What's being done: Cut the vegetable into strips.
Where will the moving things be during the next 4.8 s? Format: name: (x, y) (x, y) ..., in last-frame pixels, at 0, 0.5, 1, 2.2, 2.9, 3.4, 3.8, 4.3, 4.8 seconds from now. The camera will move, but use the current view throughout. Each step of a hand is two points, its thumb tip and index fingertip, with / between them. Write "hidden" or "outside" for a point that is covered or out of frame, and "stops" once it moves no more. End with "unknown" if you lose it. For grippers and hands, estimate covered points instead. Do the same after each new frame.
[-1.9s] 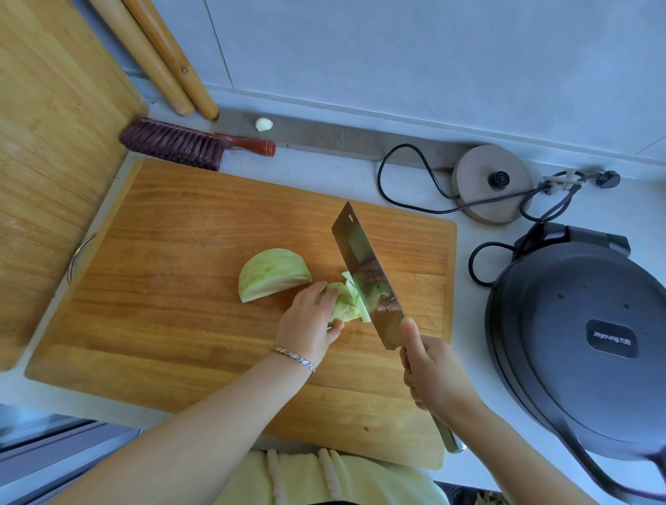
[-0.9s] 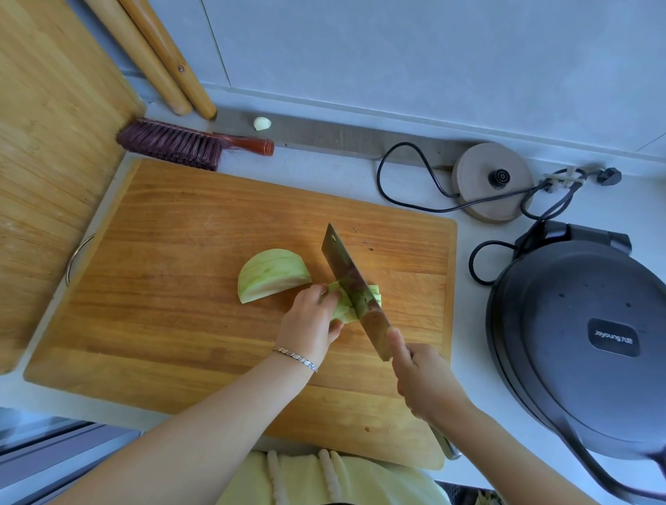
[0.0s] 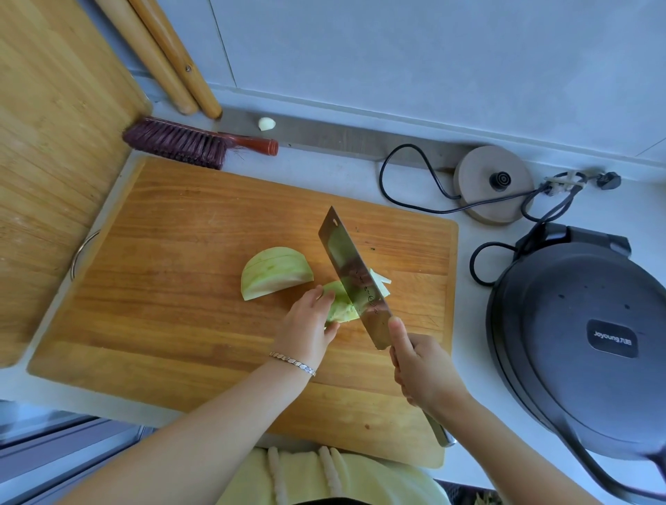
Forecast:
steel cleaver: (359, 284) (357, 289) (365, 281) (386, 316) (379, 318) (424, 282) (432, 276) (408, 279) (393, 266)
left hand: (333, 320)/(327, 292) (337, 315)/(331, 285) (336, 320)/(332, 291) (397, 294)/(405, 260) (380, 260)/(387, 229) (361, 264)/(349, 230) (375, 281)/(367, 265) (382, 277)/(373, 269) (367, 272)/(367, 269)
right hand: (387, 316)/(400, 363) (383, 322)/(398, 367) (389, 308)/(394, 353) (414, 337)/(445, 339) (423, 346)/(458, 348) (447, 310)/(458, 360) (454, 303)/(466, 353) (430, 306)/(445, 347) (414, 298)/(428, 338)

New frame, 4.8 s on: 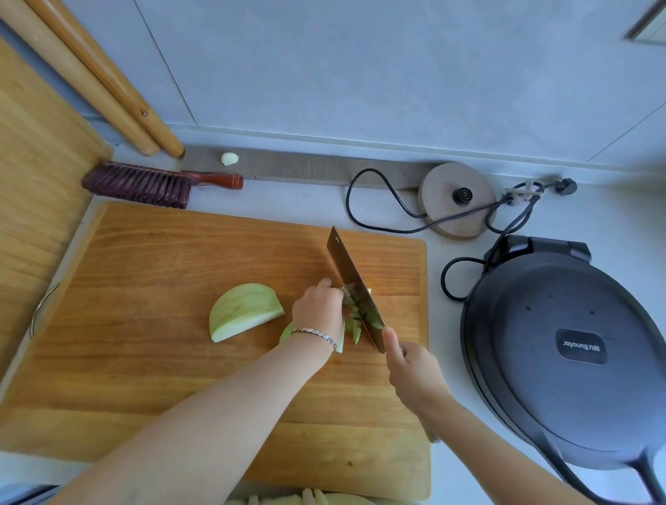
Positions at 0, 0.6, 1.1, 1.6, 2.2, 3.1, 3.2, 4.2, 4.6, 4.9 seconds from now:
steel cleaver: (360, 295) (382, 290) (364, 313) (366, 314) (368, 316) (347, 334) (340, 345) (299, 353) (296, 352) (339, 322)
small green vegetable wedge: (287, 333) (315, 335) (313, 332) (314, 338) (322, 337) (306, 354) (306, 354) (300, 352) (302, 353) (308, 354)
left hand: (338, 300)/(339, 297) (317, 342)/(313, 299) (317, 343)/(290, 318) (312, 333)/(286, 319) (319, 339)/(313, 309) (297, 347)/(281, 328) (296, 356)/(283, 342) (296, 348)/(290, 350) (301, 350)/(288, 365) (311, 342)/(287, 346)
right hand: (383, 326)/(400, 367) (410, 310)/(414, 365) (393, 333)/(405, 391) (395, 335)/(407, 392) (398, 336)/(412, 394) (376, 352)/(387, 414) (366, 363)/(369, 425) (306, 385)/(291, 440) (299, 389)/(296, 441) (356, 370)/(343, 431)

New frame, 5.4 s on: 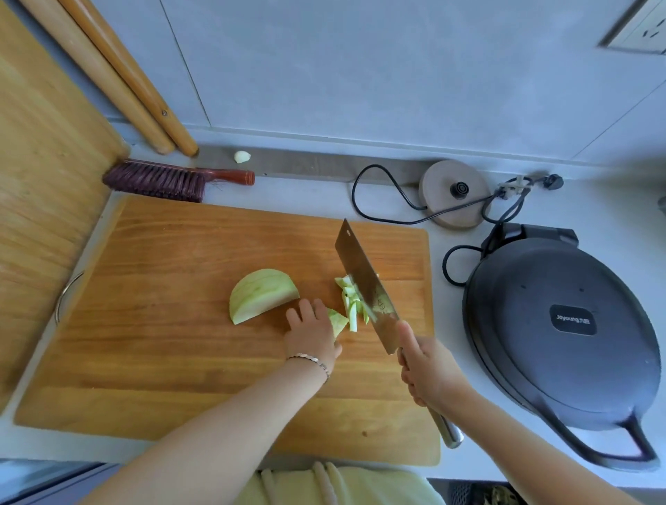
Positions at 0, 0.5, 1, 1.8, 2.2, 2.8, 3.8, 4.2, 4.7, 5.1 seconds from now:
steel cleaver: (370, 293) (350, 302) (356, 278) (345, 293) (335, 288) (347, 289) (342, 293) (344, 293) (339, 304) (341, 293)
small green vegetable wedge: (335, 322) (319, 316) (339, 315) (335, 313) (335, 312) (331, 314) stops
left hand: (339, 334)/(315, 291) (319, 327)/(310, 286) (340, 323)/(328, 282) (335, 316)/(327, 291) (335, 319)/(327, 296) (332, 317)/(320, 295) (334, 323)/(322, 298) (331, 323)/(319, 293) (330, 323)/(321, 296) (332, 324)/(319, 299)
right hand: (396, 319)/(405, 364) (376, 329)/(388, 366) (383, 307)/(395, 350) (364, 316)/(377, 362) (357, 326)/(374, 369) (373, 317)/(384, 360) (363, 319)/(371, 358) (370, 317)/(381, 363) (358, 331)/(368, 373) (364, 318)/(374, 360)

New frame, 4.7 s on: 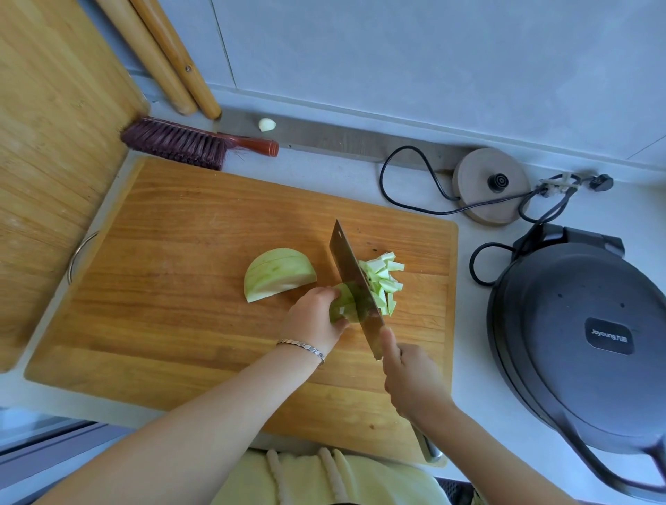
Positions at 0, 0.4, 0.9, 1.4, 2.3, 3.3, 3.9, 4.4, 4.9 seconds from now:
steel cleaver: (360, 295) (365, 283) (360, 281) (360, 283) (356, 283) (360, 279) (352, 282) (360, 280) (352, 282)
right hand: (379, 325)/(385, 369) (387, 313)/(393, 357) (384, 311)/(391, 360) (381, 314)/(383, 356) (377, 315)/(385, 361) (387, 309)/(395, 358) (373, 314)/(381, 361) (382, 306)/(386, 350) (376, 311)/(387, 358)

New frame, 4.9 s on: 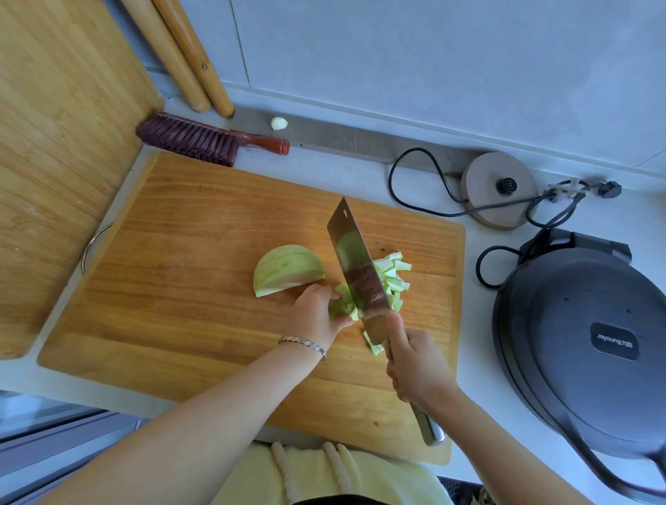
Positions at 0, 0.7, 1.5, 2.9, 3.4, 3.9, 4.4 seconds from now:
steel cleaver: (361, 279) (363, 278) (354, 292) (350, 284) (357, 277) (349, 285) (363, 278)
left hand: (353, 313)/(338, 289) (345, 314)/(339, 288) (343, 312)/(338, 291) stops
right hand: (385, 308)/(395, 355) (387, 308)/(395, 353) (370, 325)/(373, 367) (370, 314)/(377, 355) (381, 306)/(389, 356) (371, 315)/(381, 363) (389, 307)/(393, 352)

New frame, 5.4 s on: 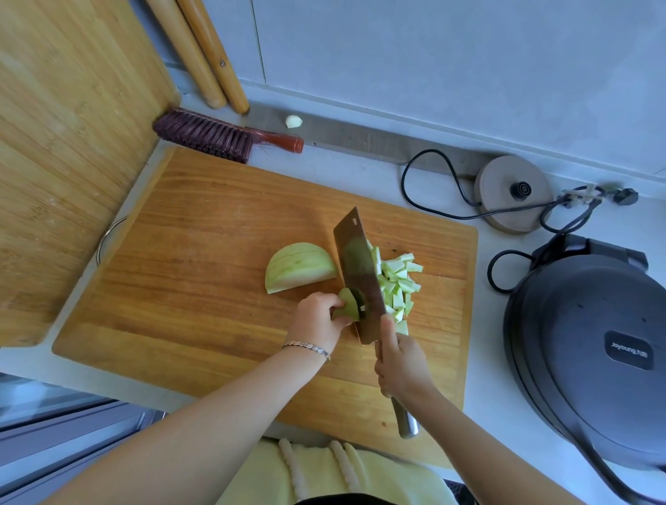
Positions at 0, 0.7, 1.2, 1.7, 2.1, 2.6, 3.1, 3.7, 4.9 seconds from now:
steel cleaver: (361, 283) (364, 290) (375, 274) (366, 288) (364, 284) (367, 280) (356, 290) (371, 274) (377, 278)
left hand: (351, 313)/(345, 299) (348, 313)/(342, 297) (351, 310)/(347, 295) (353, 312)/(347, 297) (352, 311)/(346, 299) (354, 312)/(351, 306) (353, 311)/(349, 309) (351, 310)/(349, 296) (352, 311)/(350, 315)
right hand: (381, 312)/(384, 354) (388, 319)/(393, 367) (399, 304)/(406, 353) (388, 318)/(395, 366) (383, 318)/(388, 360) (393, 309)/(401, 357) (378, 318)/(391, 362) (396, 305)/(401, 355) (400, 309)/(401, 357)

